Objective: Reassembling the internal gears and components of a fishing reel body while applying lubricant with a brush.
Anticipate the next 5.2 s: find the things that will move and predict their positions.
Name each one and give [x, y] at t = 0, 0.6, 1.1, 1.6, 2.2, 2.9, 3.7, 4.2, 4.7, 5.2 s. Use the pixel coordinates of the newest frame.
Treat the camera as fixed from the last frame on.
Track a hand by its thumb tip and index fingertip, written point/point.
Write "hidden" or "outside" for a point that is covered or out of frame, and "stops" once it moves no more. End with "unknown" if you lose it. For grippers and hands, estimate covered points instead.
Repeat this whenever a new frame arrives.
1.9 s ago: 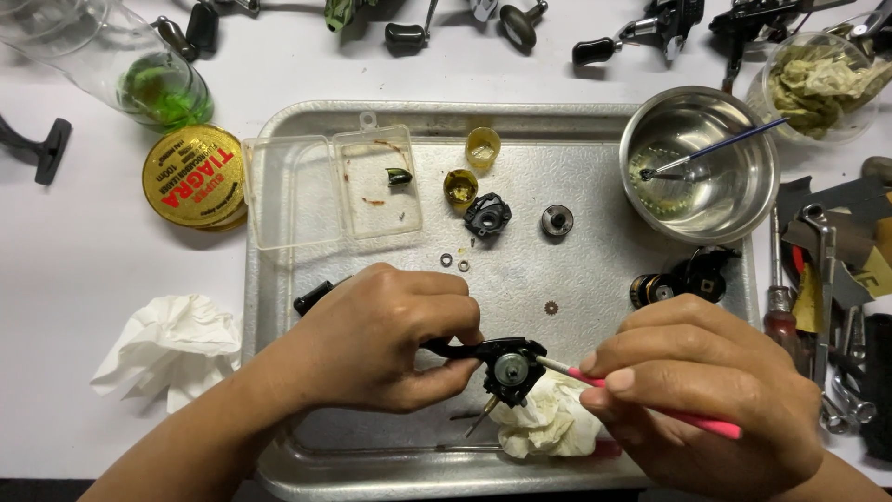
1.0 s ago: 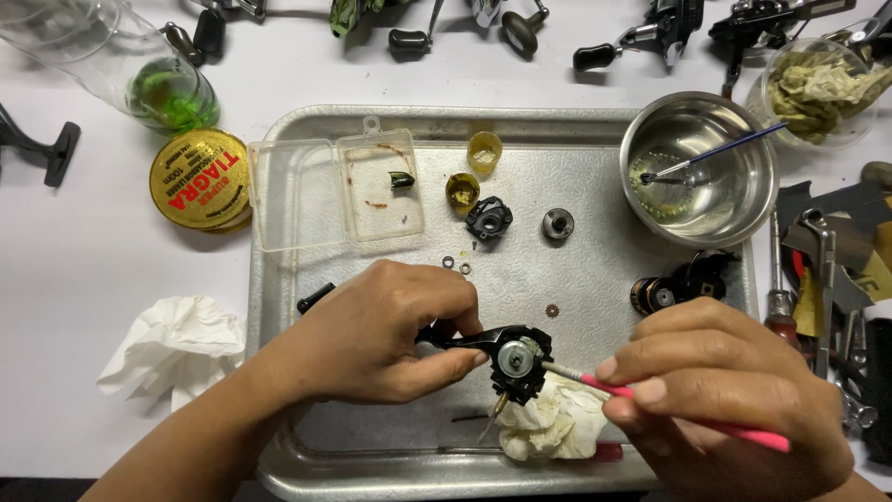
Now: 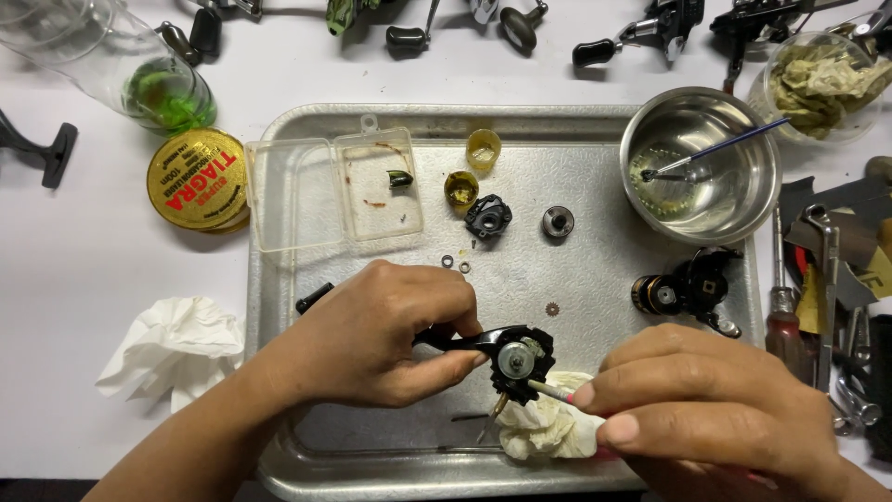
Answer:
black fishing reel body with exposed gear: [511, 360] [489, 262] [484, 251] [514, 281] [512, 318] [517, 331] [514, 321] stops
pink-handled brush: [613, 418] [681, 320] [652, 307] [665, 324] [636, 327] [639, 338] [662, 315] [710, 251] [513, 181] [496, 188]
left hand: [478, 355]/[459, 343] [457, 280]/[434, 281] [501, 316]/[459, 303] [510, 349]/[483, 340] [522, 388]/[537, 343] [525, 401]/[544, 361] [518, 390]/[515, 368] [504, 363]/[483, 354] [495, 365]/[470, 354] [497, 363]/[471, 353]
right hand: [622, 451]/[609, 420] [689, 317]/[664, 302] [633, 310]/[595, 306] [609, 320]/[605, 325] [576, 331]/[564, 315] [568, 330]/[572, 330] [596, 354]/[625, 280] [689, 259]/[700, 247] [486, 188]/[487, 175] [467, 194]/[465, 184]

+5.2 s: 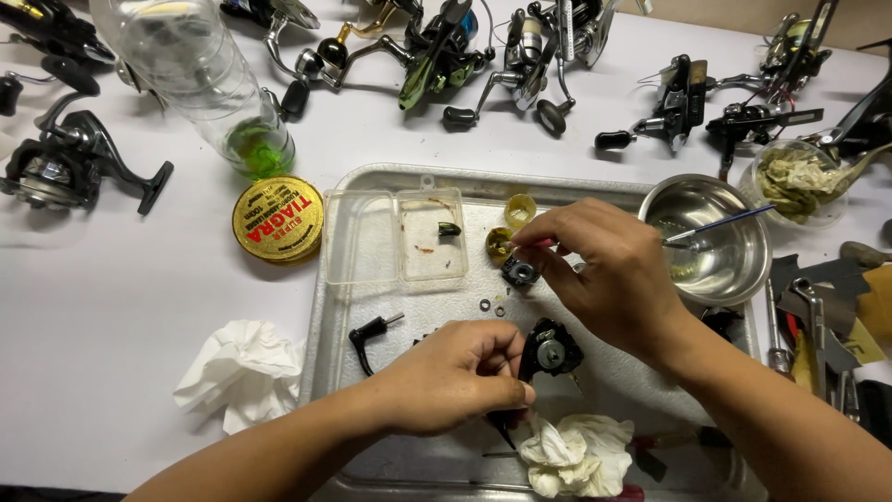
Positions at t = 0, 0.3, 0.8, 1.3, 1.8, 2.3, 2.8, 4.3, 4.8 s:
pink-handled brush: [544, 244] [647, 246] [692, 352] [671, 359] [662, 366] [695, 366] [696, 332] [650, 360] [650, 360]
left hand: [534, 395]/[513, 385] [534, 392]/[510, 381] [537, 393]/[513, 384] [538, 396]/[510, 384] [538, 398]/[513, 386] [538, 397]/[509, 385] [548, 395]/[529, 381] [549, 405]/[534, 386] [547, 406]/[544, 383]
right hand: [518, 247]/[519, 239] [626, 256]/[646, 234] [683, 358]/[693, 337] [650, 366]/[654, 346] [649, 365]/[651, 358] [679, 374]/[693, 361] [673, 329]/[643, 328] [593, 356]/[596, 359] [591, 354]/[594, 363]

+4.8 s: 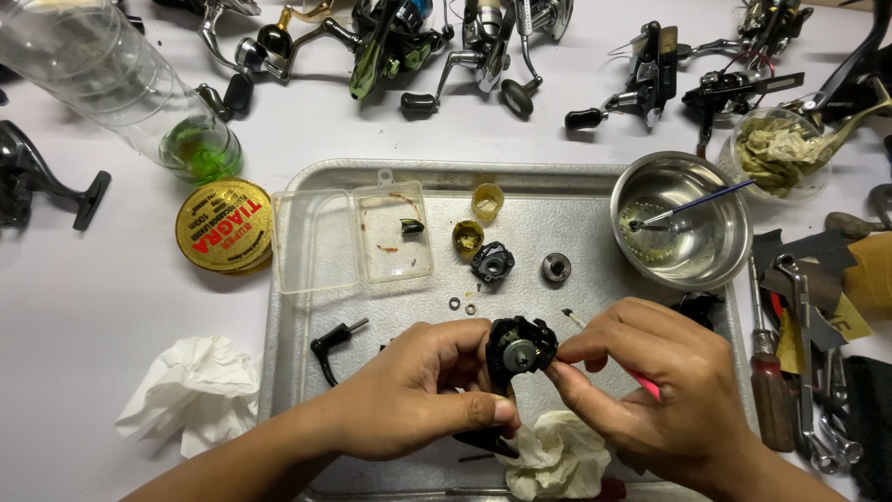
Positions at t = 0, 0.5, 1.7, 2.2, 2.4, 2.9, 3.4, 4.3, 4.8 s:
black fishing reel body with exposed gear: [517, 356] [513, 349] [514, 379] stops
pink-handled brush: [619, 360] [684, 307] [506, 236] [693, 355] [674, 384] [641, 391] [636, 396] [637, 405] [622, 409]
left hand: [511, 415]/[509, 389] [507, 401]/[486, 387] [495, 428]/[468, 412] [499, 421]/[476, 407] stops
right hand: [557, 355]/[560, 365] [658, 333]/[665, 285] [495, 244]/[500, 234] [743, 374]/[796, 316] [701, 407]/[728, 374] [660, 423]/[681, 404] [661, 434]/[659, 409] [686, 469]/[661, 430] [677, 484]/[626, 432]

